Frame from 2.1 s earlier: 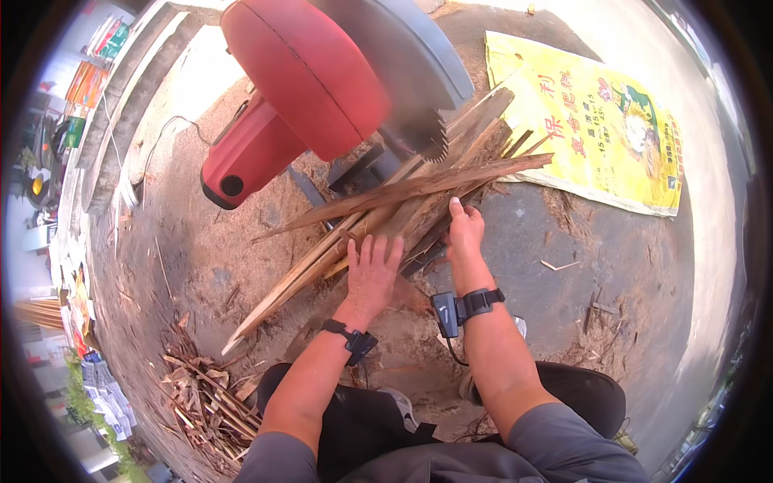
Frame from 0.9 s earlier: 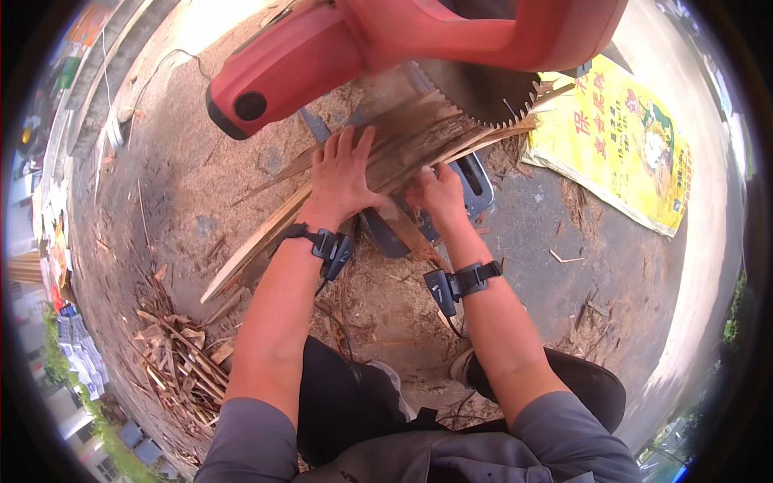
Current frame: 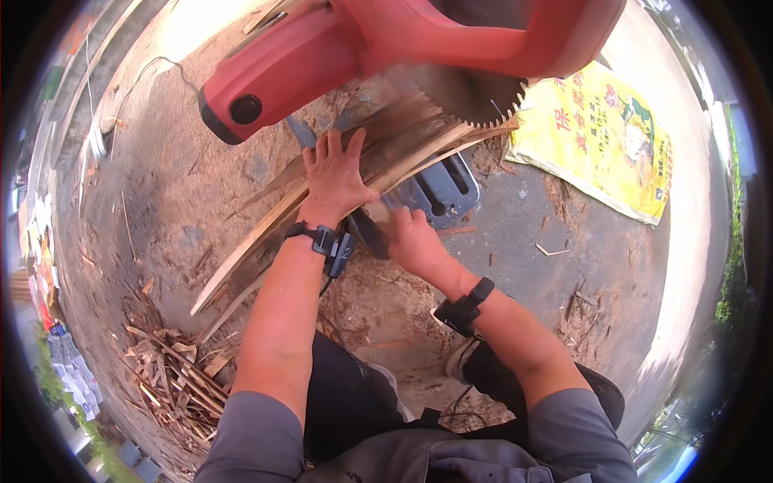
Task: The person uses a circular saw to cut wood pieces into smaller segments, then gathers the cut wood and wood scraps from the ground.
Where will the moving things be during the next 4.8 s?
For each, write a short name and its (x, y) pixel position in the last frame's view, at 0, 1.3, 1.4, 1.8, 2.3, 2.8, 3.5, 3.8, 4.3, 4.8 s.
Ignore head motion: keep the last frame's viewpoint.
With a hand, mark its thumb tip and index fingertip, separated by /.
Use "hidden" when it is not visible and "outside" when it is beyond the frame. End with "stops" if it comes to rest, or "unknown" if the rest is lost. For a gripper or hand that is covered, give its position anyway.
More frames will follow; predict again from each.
red chop saw: (405, 48) (405, 48) (405, 48) (405, 48) (387, 16) (381, 9) (398, 70) (401, 87) (408, 108) (405, 121)
bundle of long wood strips: (350, 175) (351, 175) (347, 177) (333, 192) (330, 199) (330, 198) (314, 210) (312, 212) (298, 216) (292, 217)
short brown wood sliver: (384, 217) (585, 140) stops
left hand: (365, 189)/(357, 130) (371, 191)/(352, 141) (372, 190)/(352, 142) (379, 186)/(358, 141) (385, 187)/(361, 146) (385, 189)/(364, 147) (385, 186)/(365, 148) (381, 179)/(369, 147) (381, 170)/(378, 147) (377, 162)/(368, 148)
right hand: (388, 244)/(387, 216) (659, 158)/(664, 128) (659, 160)/(663, 126) outside outside outside (433, 26)/(428, 11) (459, 85)/(448, 41) (486, 152)/(471, 82) (487, 178)/(477, 114)

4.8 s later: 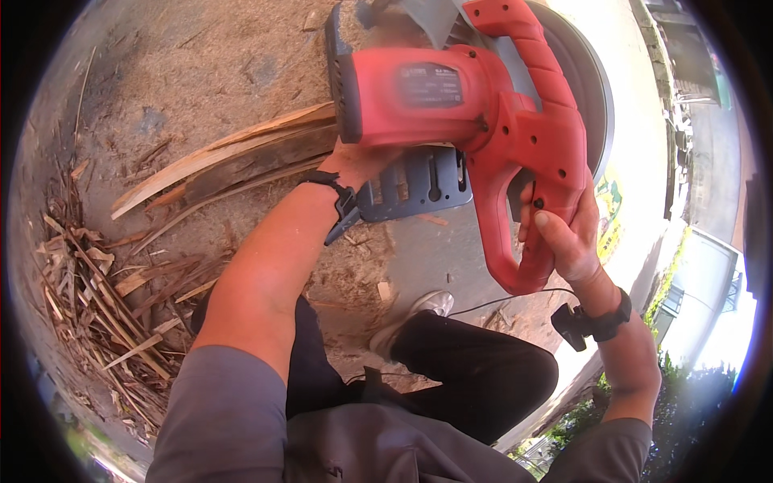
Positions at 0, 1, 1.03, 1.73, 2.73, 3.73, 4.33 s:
red chop saw: (489, 121) (581, 69) (580, 69) (551, 62) stops
bundle of long wood strips: (290, 142) (332, 142) (328, 142) (324, 140) (403, 184) (385, 156) (402, 163)
left hand: (411, 130)/(407, 111) (385, 146)/(390, 98) (383, 146)/(388, 97) (353, 149)/(347, 91) (459, 220)/(477, 169) (395, 179)/(422, 145) (403, 187)/(433, 151)
right hand: (540, 212)/(547, 154) (731, 184)/(701, 113) (721, 201)/(710, 145) (388, 184)/(398, 165) (474, 200)/(467, 196) (474, 170)/(469, 164) (473, 182)/(468, 178)

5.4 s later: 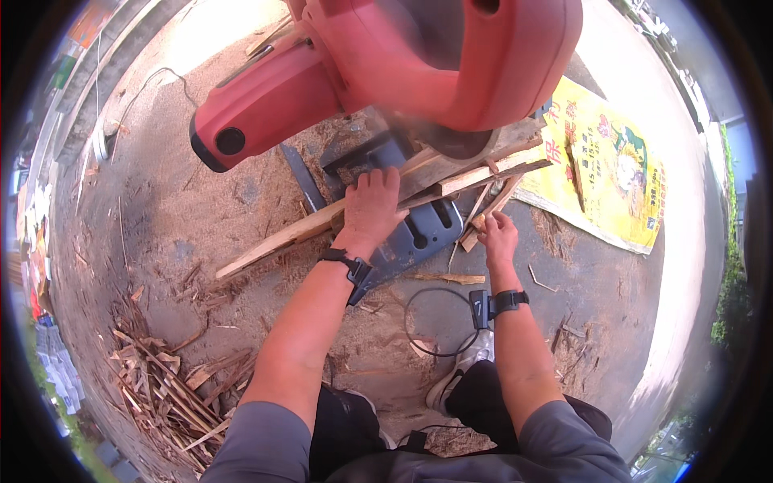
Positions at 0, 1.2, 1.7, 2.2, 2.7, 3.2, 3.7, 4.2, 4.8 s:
red chop saw: (393, 72) (393, 72) (375, 54) (377, 55) (388, 87) (402, 129) (403, 142) (379, 56) (332, 34)
bundle of long wood strips: (386, 199) (340, 201) (340, 195) (330, 190) (308, 197) (281, 205) (276, 207) (318, 191) (306, 209)
wood offcut and thin stick: (493, 211) (450, 213) stops
left hand: (404, 207)/(391, 170) (382, 196)/(361, 169) (376, 182)/(368, 138) (369, 173)/(360, 139) (367, 175)/(366, 145) (369, 175)/(364, 146) (371, 182)/(361, 150) (365, 174)/(359, 148) (367, 197)/(366, 179)

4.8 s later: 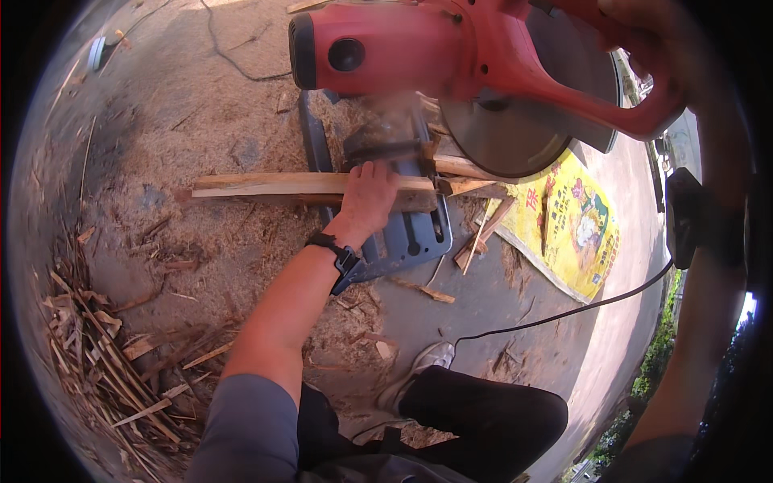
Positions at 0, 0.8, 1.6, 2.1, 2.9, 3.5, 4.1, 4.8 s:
red chop saw: (483, 60) (473, 69) (484, 67) (457, 128) (457, 129) (436, 152) (445, 159) (483, 148)
bundle of long wood strips: (316, 190) (363, 215) (397, 212) (393, 207) (389, 188) (350, 200) (362, 193) (382, 186)
left hand: (380, 196)/(387, 179) (433, 247)/(452, 221) (408, 221)/(408, 187) (383, 215)/(377, 190) (389, 203)/(384, 181) (389, 195)/(385, 167) (386, 198)/(381, 166) (380, 202)/(375, 172)
right hand: (624, 5)/outside (608, 24)/outside (615, 17)/outside (552, 183)/(542, 116) (534, 144)/(525, 131) (503, 203)/(502, 162) (513, 176)/(502, 152) (571, 387)/(570, 368)

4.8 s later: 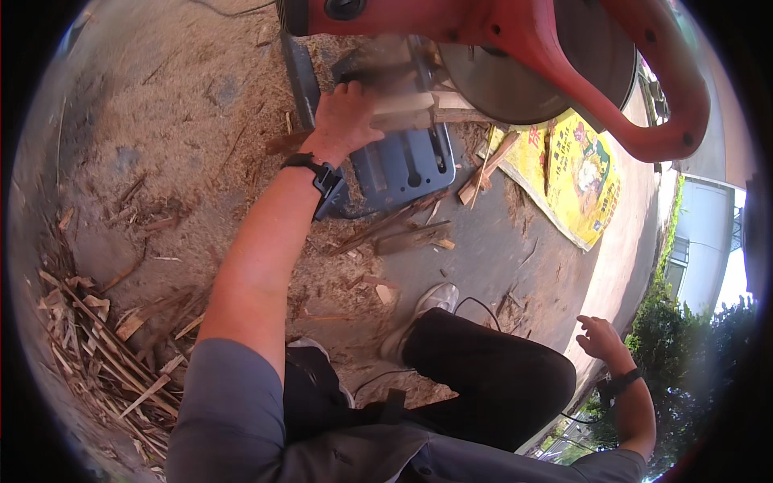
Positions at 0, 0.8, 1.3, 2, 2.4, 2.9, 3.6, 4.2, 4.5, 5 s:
bundle of long wood strips: (374, 115) (337, 178) (382, 198) (372, 257) (389, 261) (394, 264) (372, 270) (370, 268) (380, 268) (556, 281)
dark wood pieces: (408, 237) (393, 245) (433, 257) (415, 254) (418, 248) (408, 247) (384, 248) (382, 244) (391, 247) (569, 284)
pale thin wood stick: (145, 396) hidden hidden hidden hidden hidden (225, 353) (138, 290) (282, 236) (274, 219)
left hand: (373, 132)/(366, 99) (317, 204)/(304, 169) (379, 239)/(361, 195) (374, 243)/(368, 208) (256, 312)/(252, 287) (231, 314)/(238, 311) (216, 354)/(215, 346) (152, 303)/(151, 303) (274, 252)/(262, 236) (254, 245)/(250, 224)
right hand: (578, 336)/(577, 316) (406, 242)/(401, 225) (416, 280)/(417, 251) (389, 267)/(363, 236) (402, 276)/(384, 242) (411, 281)/(393, 249) (394, 283)/(375, 256) (391, 286)/(372, 260) (401, 287)/(382, 248) (544, 307)/(550, 281)

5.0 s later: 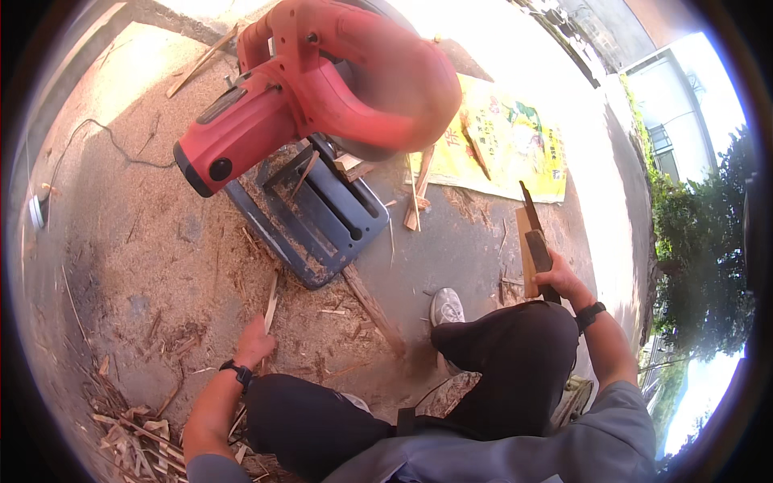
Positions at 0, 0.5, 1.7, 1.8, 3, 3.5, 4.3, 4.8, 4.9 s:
bundle of long wood strips: (528, 251) (508, 189) (483, 142) stops
dark wood pieces: (539, 248) (510, 182) (492, 146) stops
pale thin wood stick: (271, 308) (305, 324) (418, 241) (420, 229) (483, 122) stops
reddish-brown wood slat: (374, 309) (374, 309) (416, 219) (423, 207) (480, 135) stops
wood offcut and thin stick: (419, 187) (419, 187) (419, 187) (419, 187) (431, 191) (432, 208) (501, 136) stops
small wood splinter: hidden (393, 204) (393, 204) (393, 204) (393, 204) (393, 204) (393, 204) (374, 208) (376, 205)
left hand: (270, 334)/(261, 319) (278, 365)/(274, 357) (433, 251)/(415, 247) (436, 240)/(419, 237) (324, 341)/(307, 326) (262, 327)/(244, 315) (263, 259)/(252, 269) (264, 259)/(253, 272) (259, 263)/(245, 275)
right hand: (530, 279)/(527, 253) (502, 198)/(508, 189) (437, 272)/(422, 254) (436, 276)/(421, 256) (421, 198)/(414, 192) (432, 221)/(431, 203) (422, 182)/(414, 154) (382, 210)/(374, 208) (381, 210)/(374, 208)

